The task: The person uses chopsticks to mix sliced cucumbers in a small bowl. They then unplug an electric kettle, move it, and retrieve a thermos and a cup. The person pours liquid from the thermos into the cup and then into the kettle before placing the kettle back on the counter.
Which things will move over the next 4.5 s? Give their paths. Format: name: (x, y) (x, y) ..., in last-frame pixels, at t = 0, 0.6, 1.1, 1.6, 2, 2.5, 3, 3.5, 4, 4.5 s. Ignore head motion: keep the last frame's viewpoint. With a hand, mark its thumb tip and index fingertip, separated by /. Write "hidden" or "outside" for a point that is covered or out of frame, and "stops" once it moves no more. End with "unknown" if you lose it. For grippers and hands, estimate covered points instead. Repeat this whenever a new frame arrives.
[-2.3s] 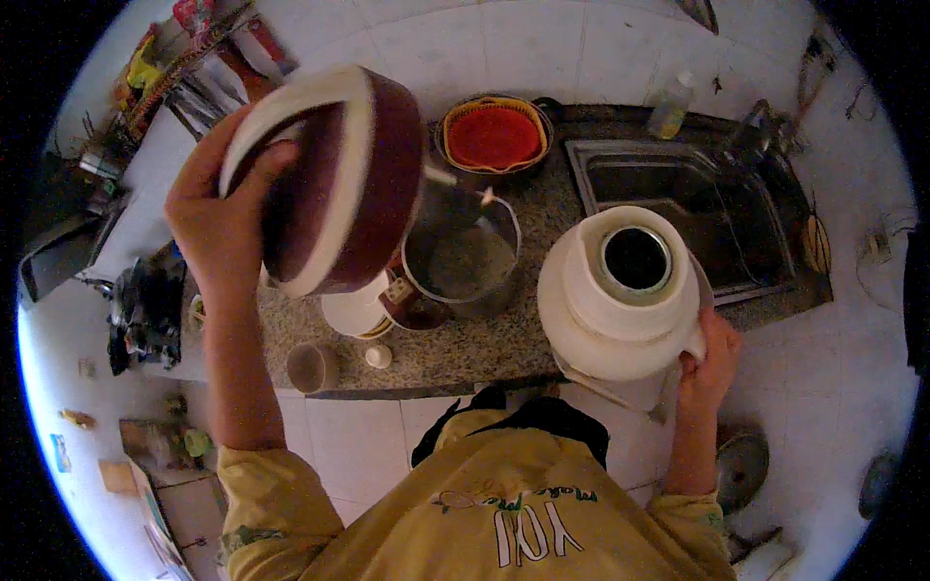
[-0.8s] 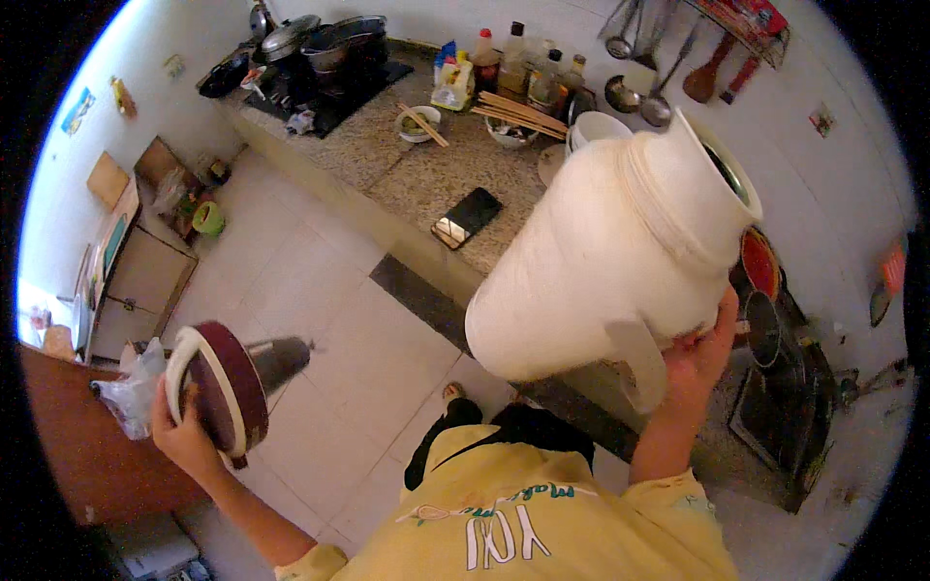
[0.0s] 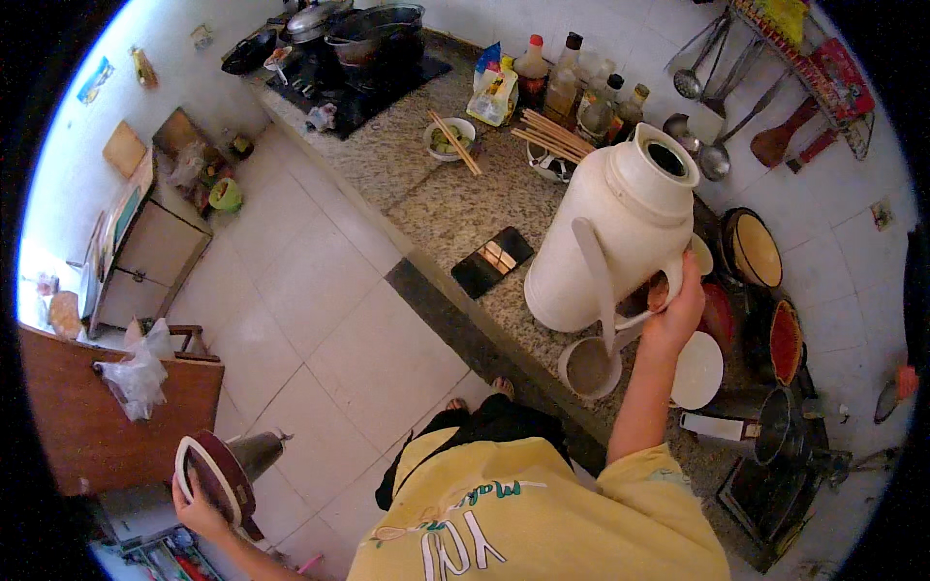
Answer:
maroon and steel blender head lid: (228, 472) (237, 441) (287, 387) (325, 355) (312, 388) (295, 422) (386, 422) (694, 525) (721, 528) (725, 506)
small white thermos stopper: (639, 404) (639, 404) (639, 404) (630, 409) (741, 249) (676, 172) (678, 182) stops
left hand: (188, 472)/(178, 471) (200, 429)/(186, 427) (256, 369)/(242, 367) (293, 336)/(281, 330) (287, 376)/(269, 368) (276, 412)/(259, 405) (370, 417)/(352, 393) (693, 513)/(694, 499) (719, 525)/(718, 498) (706, 508)/(700, 491)
right hand: (693, 254)/(680, 262) (694, 269)/(684, 266) (700, 311)/(698, 304) (619, 415)/(648, 405) (721, 262)/(754, 239) (669, 192)/(687, 166) (681, 346)/(706, 312) (637, 579)/(645, 561) (709, 535)/(712, 522) (720, 508)/(724, 487)

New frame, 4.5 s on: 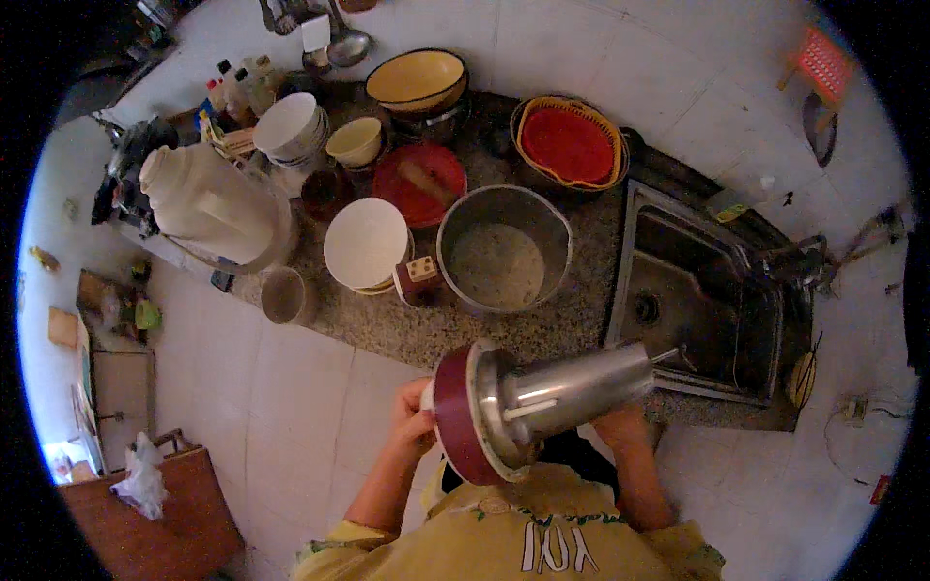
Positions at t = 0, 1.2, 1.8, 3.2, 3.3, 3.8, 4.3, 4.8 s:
maroon and steel blender head lid: (516, 404) (481, 438) (266, 442) (317, 324) (318, 323) (309, 329) stops
steel kettle jug with maroon handle: (501, 251) (501, 251) (508, 249) (597, 335) (597, 332) (604, 345) (653, 379) (645, 340)
left hand: (433, 414)/(451, 389) (385, 523)/(386, 485) (190, 486)/(207, 465) (202, 362)/(222, 353) (202, 361)/(222, 353) (197, 368)/(220, 363) (203, 366)/(224, 359) (207, 369)/(229, 368)
right hand: (578, 401)/(588, 365) (602, 403)/(595, 400) (408, 293)/(442, 272) (624, 441)/(677, 407) (624, 440)/(677, 405) (640, 455)/(683, 410) (690, 509)/(744, 450) (701, 466)/(754, 410)

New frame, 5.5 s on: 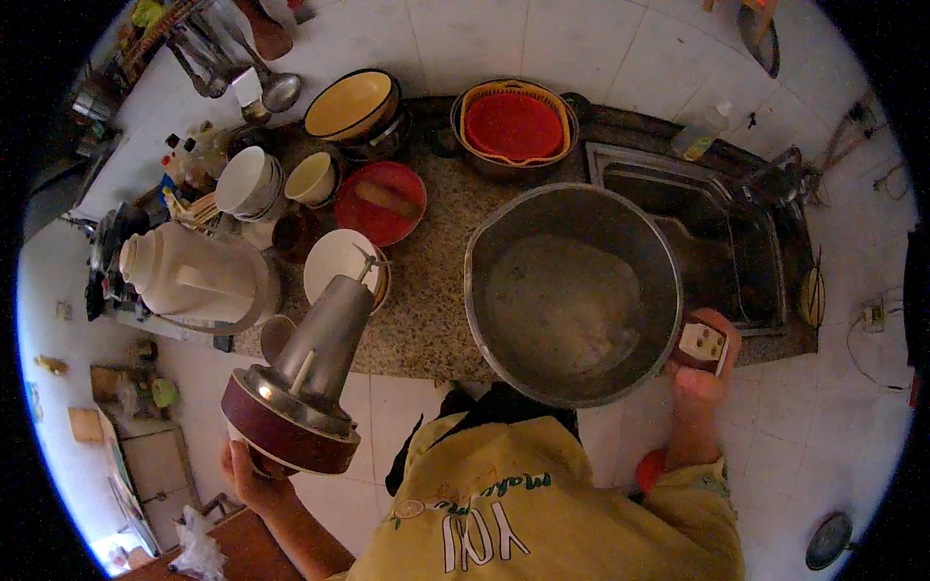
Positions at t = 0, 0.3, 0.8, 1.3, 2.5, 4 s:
maroon and steel blender head lid: (304, 383) (304, 382) (304, 389) (292, 408) (294, 393) (719, 307)
steel kettle jug with maroon handle: (573, 295) (558, 282) (524, 254) (487, 239) (488, 268) (642, 290)
left hand: (221, 441)/(240, 434) (224, 442)/(245, 436) (229, 444)/(247, 443) (221, 467)/(234, 449) (222, 431)/(238, 419) (682, 282)/(693, 283)
right hand: (671, 375)/(705, 310) (649, 367)/(683, 305) (599, 325)/(621, 284) (549, 304)/(570, 272) (552, 337)/(580, 316) (736, 302)/(714, 284)

